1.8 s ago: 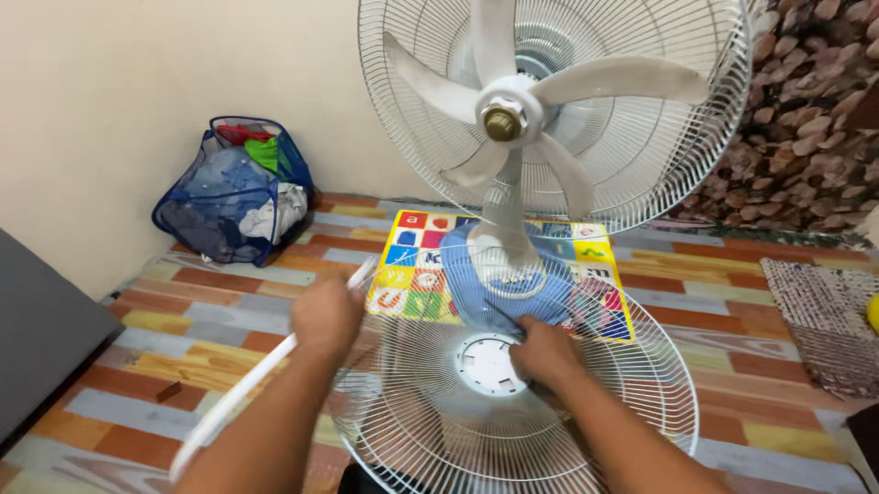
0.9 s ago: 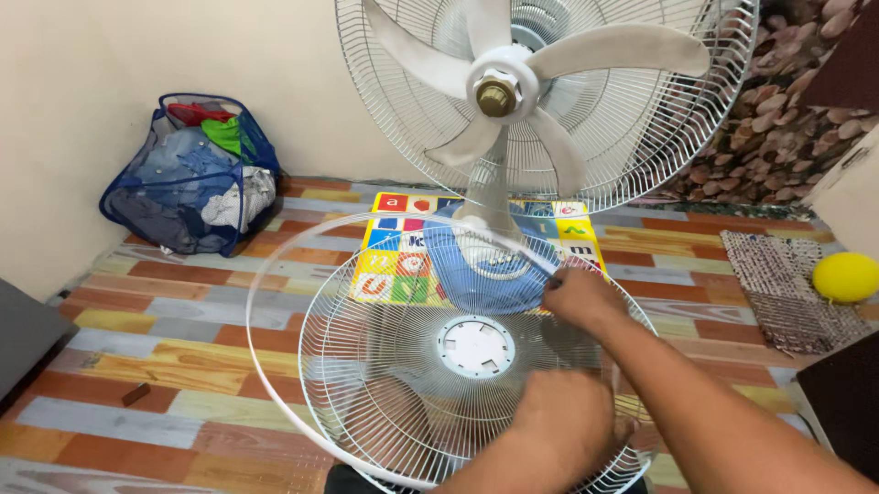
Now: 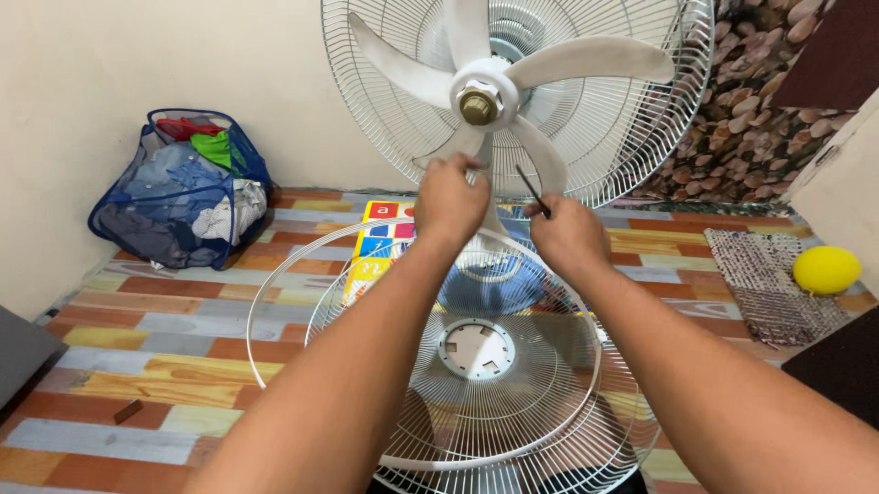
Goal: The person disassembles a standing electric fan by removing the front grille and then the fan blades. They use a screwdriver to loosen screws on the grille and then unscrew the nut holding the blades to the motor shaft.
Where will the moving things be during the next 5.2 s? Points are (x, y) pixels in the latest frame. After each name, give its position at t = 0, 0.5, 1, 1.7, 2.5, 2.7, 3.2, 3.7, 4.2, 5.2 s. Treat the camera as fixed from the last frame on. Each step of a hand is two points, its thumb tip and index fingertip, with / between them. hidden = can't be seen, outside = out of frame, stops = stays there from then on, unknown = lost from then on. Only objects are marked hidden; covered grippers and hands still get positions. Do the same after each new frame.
red-handled screwdriver: (538, 200) (546, 349) (511, 315) stops
white five-blade fan propeller: (483, 93) (478, 82) (476, 75) (474, 69) (485, 57) (485, 60) (503, 67) (516, 58) (526, 54) (539, 19)
brass-colored blade nut: (475, 107) (469, 99) (468, 95) (464, 86) (487, 81) (487, 81) (487, 81) (513, 88) (524, 79) (546, 44)
standing fan with rear wire guard: (514, 66) (514, 66) (514, 66) (514, 66) (521, 17) (519, 21) (521, 23) (519, 15) (523, 8) outside
left hand: (483, 179)/(476, 167) (489, 105)/(459, 120) (490, 106)/(454, 120) (483, 98)/(458, 117) (481, 90)/(427, 62) (485, 96)/(454, 81) (512, 104)/(501, 86) (519, 97)/(496, 96) (513, 70)/(490, 105) (542, 55)/(516, 90)
right hand: (538, 216)/(530, 213) (509, 323)/(511, 322) (514, 127)/(513, 111) (485, 89)/(508, 108) (495, 79)/(511, 106) (506, 86)/(518, 104) (527, 86)/(530, 93) (528, 75)/(556, 111) (538, 92)/(524, 132) (556, 90)/(555, 122)

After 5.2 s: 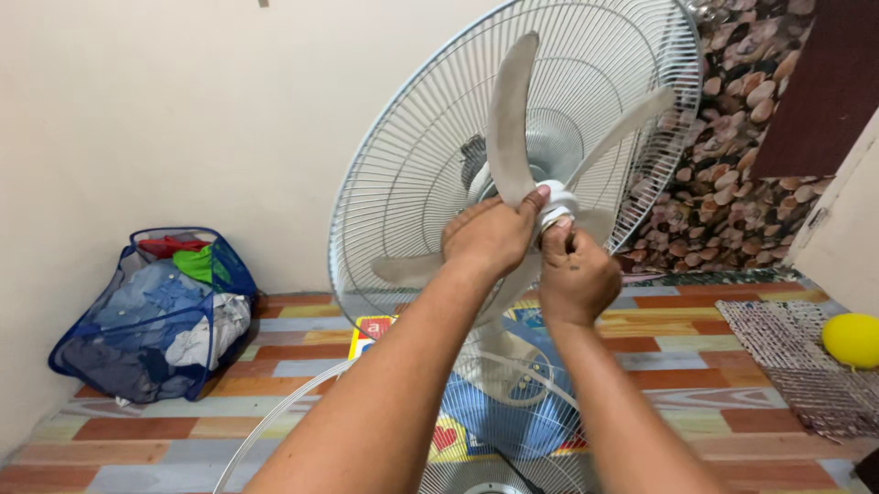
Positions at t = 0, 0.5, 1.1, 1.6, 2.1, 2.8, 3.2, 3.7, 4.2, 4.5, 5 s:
brass-colored blade nut: (560, 226) (557, 237) (563, 239) (571, 227) (567, 228) (566, 227) (570, 221) (575, 214) (577, 219) (581, 217) hidden
standing fan with rear wire guard: (519, 162) (514, 171) (519, 167) (513, 162) (517, 169) (512, 175) (501, 172) (494, 173) (495, 181) stops
left hand: (540, 190)/(514, 215) (542, 193)/(505, 225) (542, 191)/(506, 225) (542, 185)/(515, 224) (553, 195)/(525, 225) (555, 201)/(522, 237) (552, 201)/(519, 247) (549, 203)/(506, 234) (557, 198)/(529, 234) (553, 205)/(529, 241) (550, 217)/(535, 247)
right hand: (558, 219)/(559, 245) (563, 229)/(561, 250) (544, 226)/(567, 251) (573, 218)/(560, 243) (589, 222)/(575, 246) (597, 220)/(586, 238) (595, 217)/(582, 235) (594, 210)/(576, 229) (589, 213)/(579, 240) (592, 216)/(575, 239) (596, 208)/(572, 231)

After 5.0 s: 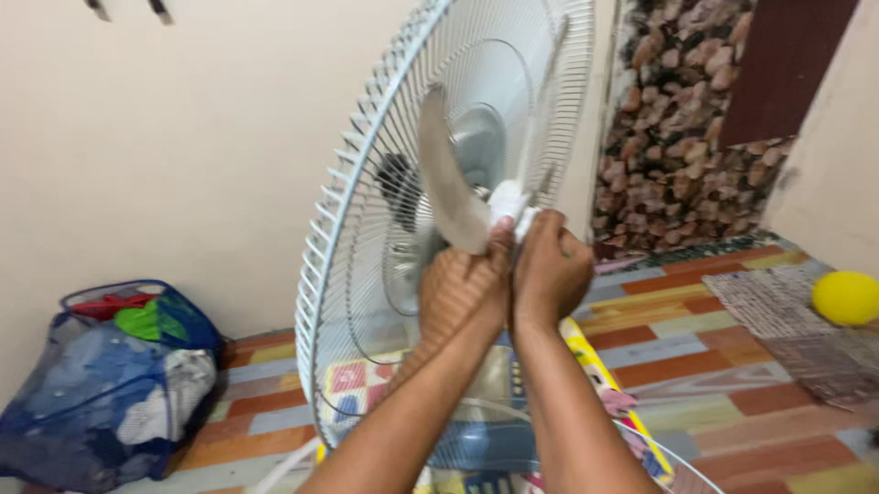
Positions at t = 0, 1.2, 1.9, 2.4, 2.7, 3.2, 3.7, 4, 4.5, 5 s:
white five-blade fan propeller: (508, 210) (512, 209) (486, 243) (493, 244) (495, 259) (491, 253) (511, 239) (509, 236) (504, 245) (503, 235)
brass-colored blade nut: hidden (535, 230) (502, 276) (502, 276) (502, 276) (508, 279) (515, 268) (519, 267) (515, 271) (510, 268)
standing fan with rear wire guard: (446, 199) (441, 206) (432, 204) (469, 190) (473, 207) (457, 214) (459, 204) (459, 204) (459, 204) (442, 200)
left hand: (506, 229)/(499, 262) (510, 221)/(498, 251) (449, 240)/(454, 262) (466, 229)/(444, 271) (449, 250)/(449, 302) (451, 274)/(454, 309) (499, 264)/(485, 205) (486, 253)/(466, 227) (489, 227)/(465, 224) (506, 233)/(454, 244)
right hand: (557, 210)/(536, 236) (548, 214)/(543, 247) (541, 220)/(559, 181) (518, 252)/(526, 224) (510, 273)/(525, 218) (510, 272)/(519, 290) (515, 274)/(525, 286) (496, 257)/(533, 256) (479, 289)/(533, 235) (495, 299)/(509, 237)

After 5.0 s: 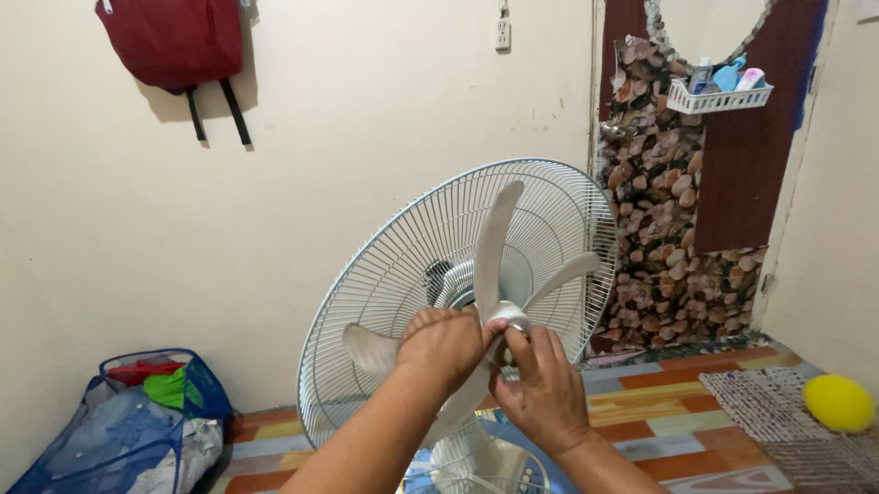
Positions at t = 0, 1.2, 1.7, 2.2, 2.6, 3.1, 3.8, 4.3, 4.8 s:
brass-colored blade nut: (508, 351) (522, 344) (521, 338) (523, 340) (523, 344) (520, 342) stops
left hand: (506, 323)/(465, 328) (503, 322)/(487, 324) (493, 308)/(473, 339) (490, 310)/(474, 340) (494, 310)/(471, 343) (484, 310)/(477, 342) (492, 311)/(473, 349) (495, 311)/(478, 344) (499, 309)/(475, 352)
right hand: (497, 375)/(508, 326) (511, 327)/(534, 337) (509, 322)/(536, 324) (501, 327)/(529, 322) (509, 333)/(536, 332) (501, 336)/(534, 326) (502, 359)/(539, 319) (500, 353)/(529, 318) (529, 322)/(540, 311)

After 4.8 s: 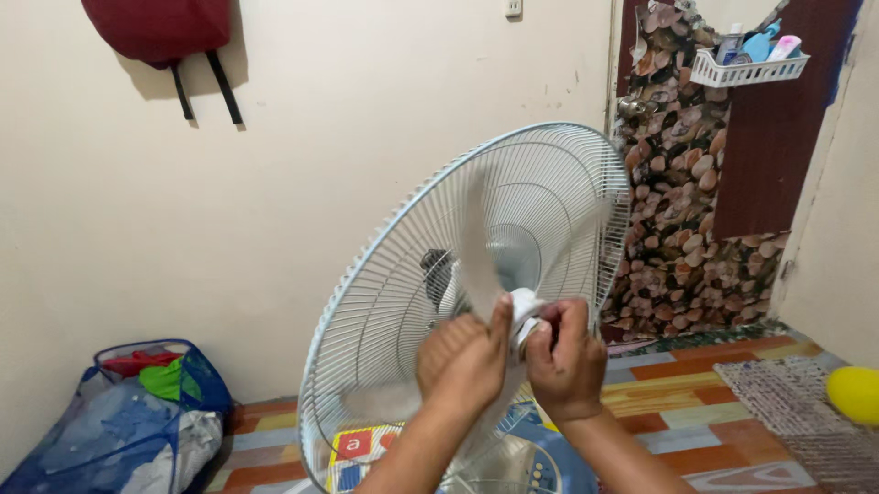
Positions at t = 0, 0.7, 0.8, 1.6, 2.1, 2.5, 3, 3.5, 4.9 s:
white plastic grille ring: (486, 489) (486, 489) (486, 489) (347, 493) outside outside outside outside (465, 486)
white five-blade fan propeller: (521, 310) (517, 323) (515, 315) (506, 322) (506, 322) (506, 322) (506, 322) (506, 322) (514, 316)
brass-colored blade nut: (536, 335) (526, 353) (525, 342) (524, 340) (517, 339) (516, 341) (514, 338) (512, 338) (518, 335)
left hand: (508, 303)/(480, 349) (498, 315)/(477, 348) (495, 312)/(480, 341) outside outside outside outside outside (507, 336)/(512, 279)
right hand: (541, 318)/(554, 305) (534, 338)/(546, 363) (535, 335)/(533, 360) (543, 329)/(515, 363) (533, 327)/(513, 365) (533, 326)/(512, 366) (530, 325)/(511, 367) (529, 325)/(510, 366) (521, 329)/(510, 348)

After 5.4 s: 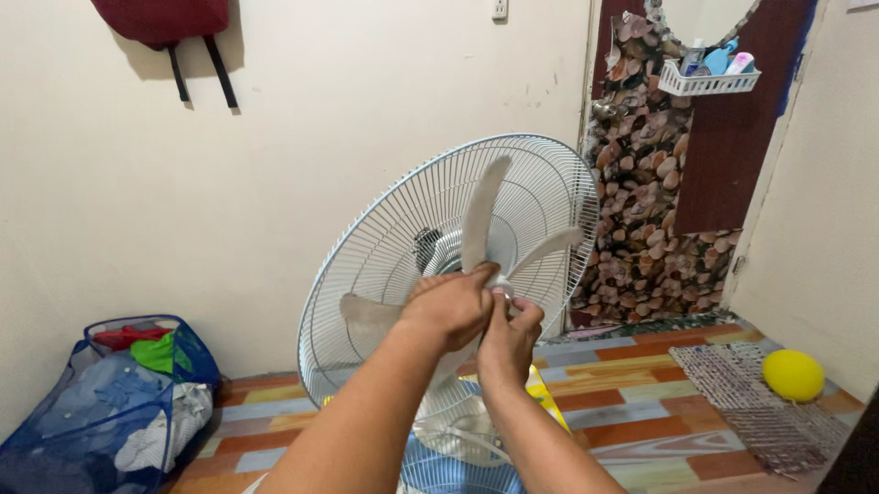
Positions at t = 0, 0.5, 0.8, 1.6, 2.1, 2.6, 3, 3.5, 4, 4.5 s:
brass-colored blade nut: (505, 305) (512, 309) (513, 304) (520, 296) (516, 304) (517, 304) (520, 314) (513, 316) (512, 318) (507, 324)
left hand: (491, 292)/(492, 265) (497, 300)/(500, 267) (498, 296)/(503, 268) (502, 282)/(495, 274) (509, 303)/(504, 268) (508, 286)/(494, 286) (504, 307)/(509, 270) (491, 298)/(504, 271) (497, 297)/(508, 274) (501, 316)/(503, 280)
right hand: (498, 281)/(521, 295) (515, 296)/(524, 308) (519, 296)/(515, 292) (529, 296)/(522, 288) (512, 297)/(528, 287) (526, 300)/(523, 293) (511, 308)/(523, 309) (488, 315)/(526, 296) (497, 311)/(518, 308) (492, 320)/(510, 312)

